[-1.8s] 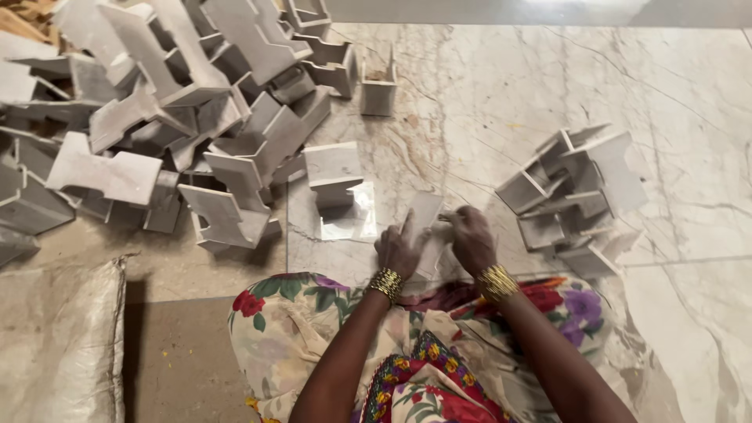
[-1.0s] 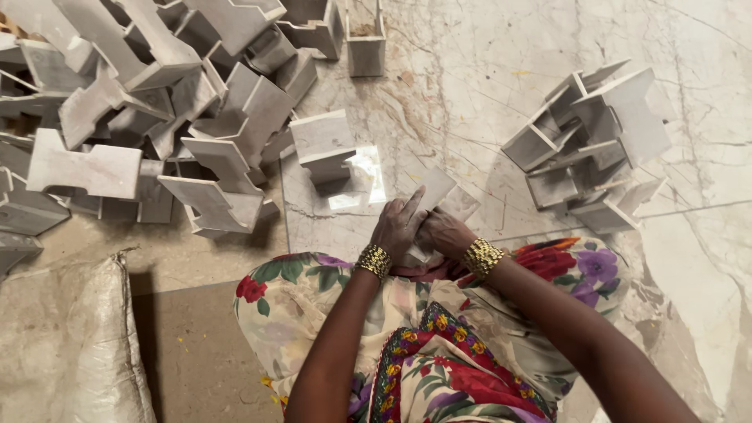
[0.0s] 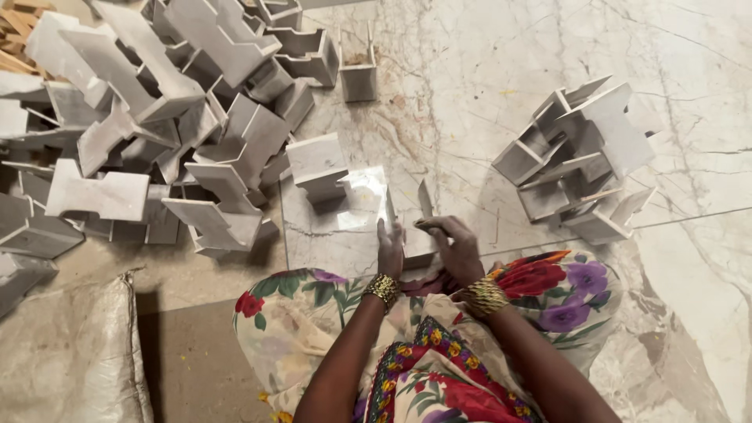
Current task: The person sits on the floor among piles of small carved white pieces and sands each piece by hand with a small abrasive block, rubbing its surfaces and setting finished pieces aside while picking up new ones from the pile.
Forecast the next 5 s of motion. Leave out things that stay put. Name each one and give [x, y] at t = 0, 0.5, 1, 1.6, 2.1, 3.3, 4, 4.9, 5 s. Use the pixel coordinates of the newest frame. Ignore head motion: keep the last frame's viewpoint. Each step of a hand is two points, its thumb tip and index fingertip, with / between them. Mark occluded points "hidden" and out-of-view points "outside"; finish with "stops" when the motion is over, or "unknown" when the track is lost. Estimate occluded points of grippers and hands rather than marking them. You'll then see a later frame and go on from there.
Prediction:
white carved U-shaped holder: [411, 228] [419, 225] [420, 230] [419, 237] [407, 230] [406, 225] [420, 232] [416, 210] [417, 209]
small dark abrasive block: [425, 224] [418, 258] [419, 237] [408, 233] [402, 252] [442, 259] [488, 221] [473, 224] [470, 222]
left hand: [398, 215]/[379, 209] [402, 170]/[397, 193] [393, 229]/[375, 202] [362, 224]/[388, 209] [346, 216]/[367, 200] [391, 208]/[386, 191] [472, 247]/[463, 228] [418, 215]/[398, 209] [422, 224]/[391, 193]
right hand: [432, 230]/[425, 224] [430, 265]/[416, 254] [417, 243]/[419, 248] [405, 226]/[402, 217] [409, 254]/[398, 247] [448, 257]/[440, 249] [494, 217]/[493, 205] [471, 220]/[472, 214] [467, 218]/[468, 213]

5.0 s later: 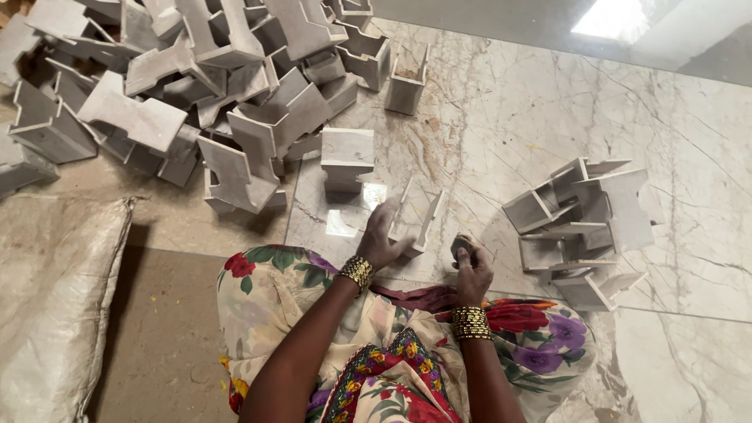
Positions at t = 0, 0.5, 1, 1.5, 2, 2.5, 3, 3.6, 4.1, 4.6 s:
white carved U-shaped holder: [417, 219] [438, 237] [443, 239] [430, 232] [431, 224] [433, 228] [418, 215] [428, 211] [429, 247] [417, 225]
small dark abrasive block: [462, 248] [468, 244] [475, 226] [448, 227] [464, 238] [470, 222] [453, 228] [439, 246] [423, 261] [441, 184]
left hand: [418, 233]/[398, 196] [434, 232]/[425, 223] [431, 219]/[435, 225] [421, 218]/[422, 229] [411, 221]/[419, 215] [409, 216]/[418, 224] [433, 246]/[429, 240] [433, 259]/[424, 257] [412, 258]/[405, 250] [392, 242]/[388, 232]
right hand: [461, 243]/[462, 239] [469, 240]/[471, 244] [473, 233]/[478, 226] [450, 232]/[449, 223] [471, 238]/[472, 231] [466, 228]/[470, 222] [458, 228]/[453, 231] [450, 241]/[441, 238] [423, 266]/[421, 259] [435, 179]/[435, 179]

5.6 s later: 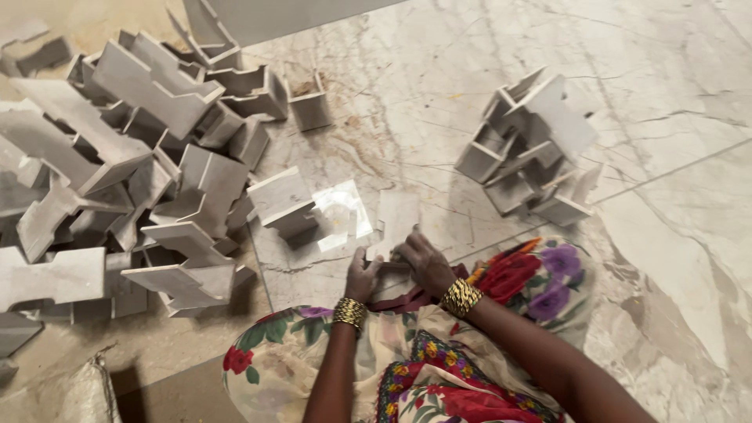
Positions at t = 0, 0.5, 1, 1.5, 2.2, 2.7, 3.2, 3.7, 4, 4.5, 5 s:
white carved U-shaped holder: [395, 231] [400, 236] [401, 230] [395, 229] [391, 232] [402, 240] [400, 243] [409, 225] [397, 235] [391, 235] [389, 243]
small dark abrasive block: [402, 251] [442, 235] [436, 229] [407, 180] [386, 194] [429, 215] [437, 228] [440, 229] [449, 223] [408, 255] [405, 242]
left hand: [383, 252]/[379, 245] [414, 272]/[402, 254] [397, 233]/[376, 223] [383, 227]/[383, 220] [381, 223]/[378, 218] [420, 197]/[418, 193] [384, 211]/[374, 225] [392, 210]/[377, 232] [385, 217]/[384, 237] [382, 218]/[396, 228] [404, 245]/[366, 227]
right hand: [402, 259]/[397, 250] [436, 229]/[437, 222] [431, 221]/[430, 219] [407, 183]/[401, 177] [385, 192]/[376, 191] [427, 205]/[422, 197] [429, 220]/[425, 214] [429, 220]/[422, 219] [443, 208]/[440, 204] [405, 245]/[402, 239] [406, 243]/[400, 240]

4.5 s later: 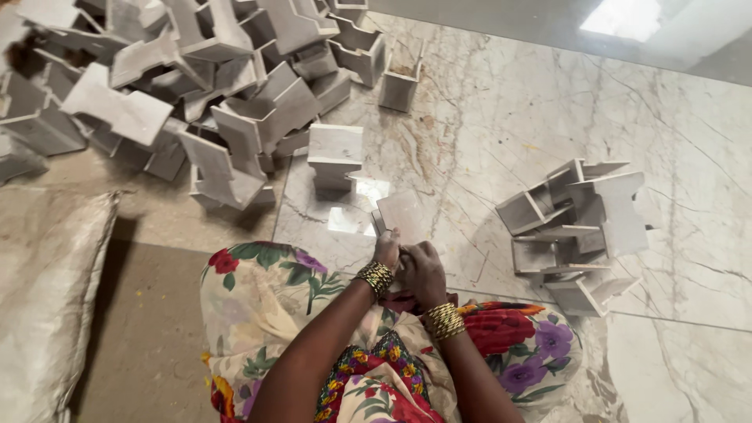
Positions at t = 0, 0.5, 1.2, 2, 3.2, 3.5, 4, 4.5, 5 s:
white carved U-shaped holder: [401, 229] [395, 236] [405, 226] [401, 228] [395, 241] [397, 241] [384, 241] [392, 239] [396, 237]
small dark abrasive block: [405, 254] [409, 241] [395, 240] [406, 260] [418, 246] [399, 264] [371, 260] [380, 267] [406, 210]
left hand: [401, 210]/[408, 225] [407, 244]/[382, 212] [399, 253]/[391, 227] [400, 258]/[386, 229] [387, 277]/[371, 214] [387, 276]/[368, 213] [389, 271]/[342, 216] [391, 269]/[369, 209] [389, 270]/[382, 219]
right hand: [408, 244]/[408, 238] [410, 242]/[406, 236] [393, 237]/[392, 229] [410, 263]/[403, 253] [416, 237]/[409, 234] [402, 254]/[398, 248] [376, 258]/[370, 250] [381, 272]/[373, 265] [403, 200]/[397, 199]

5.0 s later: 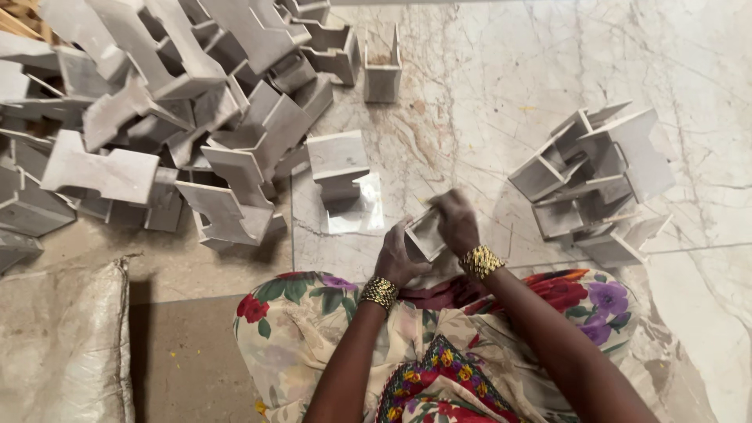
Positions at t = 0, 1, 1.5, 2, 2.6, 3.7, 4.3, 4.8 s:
white carved U-shaped holder: [428, 233] [443, 227] [451, 230] [443, 259] [431, 207] [433, 195] [442, 205] [429, 185]
small dark abrasive block: [437, 203] [514, 222] [469, 264] [488, 245] [436, 236] [481, 210] [490, 201] [483, 205]
left hand: [429, 267]/[409, 218] [451, 251]/[427, 241] [431, 211]/[426, 230] [409, 245]/[422, 257] [403, 201]/[415, 212] [380, 204]/[403, 196] [404, 205]/[411, 199] [381, 203]/[396, 193]
right hand: [431, 195]/[424, 195] [514, 213]/[514, 208] [485, 257]/[484, 248] [471, 254]/[471, 254] [446, 222]/[443, 220] [483, 207]/[482, 199] [495, 205]/[494, 198] [489, 204]/[489, 200]

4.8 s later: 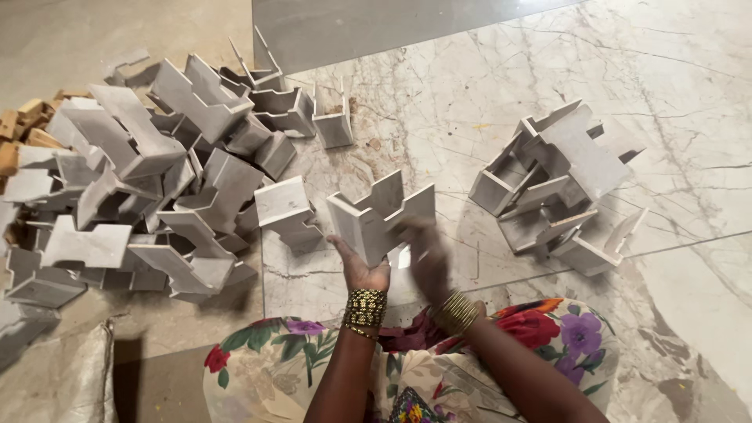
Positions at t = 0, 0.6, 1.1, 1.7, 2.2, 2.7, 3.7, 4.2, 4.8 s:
white carved U-shaped holder: [378, 216] [387, 229] [388, 233] [387, 248] [390, 240] [390, 236] [389, 234] [407, 251] [394, 224]
small dark abrasive block: [405, 229] [462, 195] [394, 250] [420, 223] [427, 219] [406, 238] [431, 222] [440, 208] [447, 200]
left hand: [327, 241]/[352, 229] [398, 256]/[395, 262] [398, 277]/[383, 265] [411, 269]/[396, 245] [421, 248]/[418, 238] [418, 245]/[420, 246] [415, 231]/[419, 219] [401, 243]/[394, 237] [374, 224]/[380, 233]
right hand: [411, 227]/[409, 224] [462, 195]/[460, 195] [395, 255]/[396, 251] [416, 225]/[414, 221] [423, 226]/[424, 219] [413, 234]/[414, 227] [432, 216]/[423, 213] [440, 206]/[438, 201] [451, 203]/[450, 194]

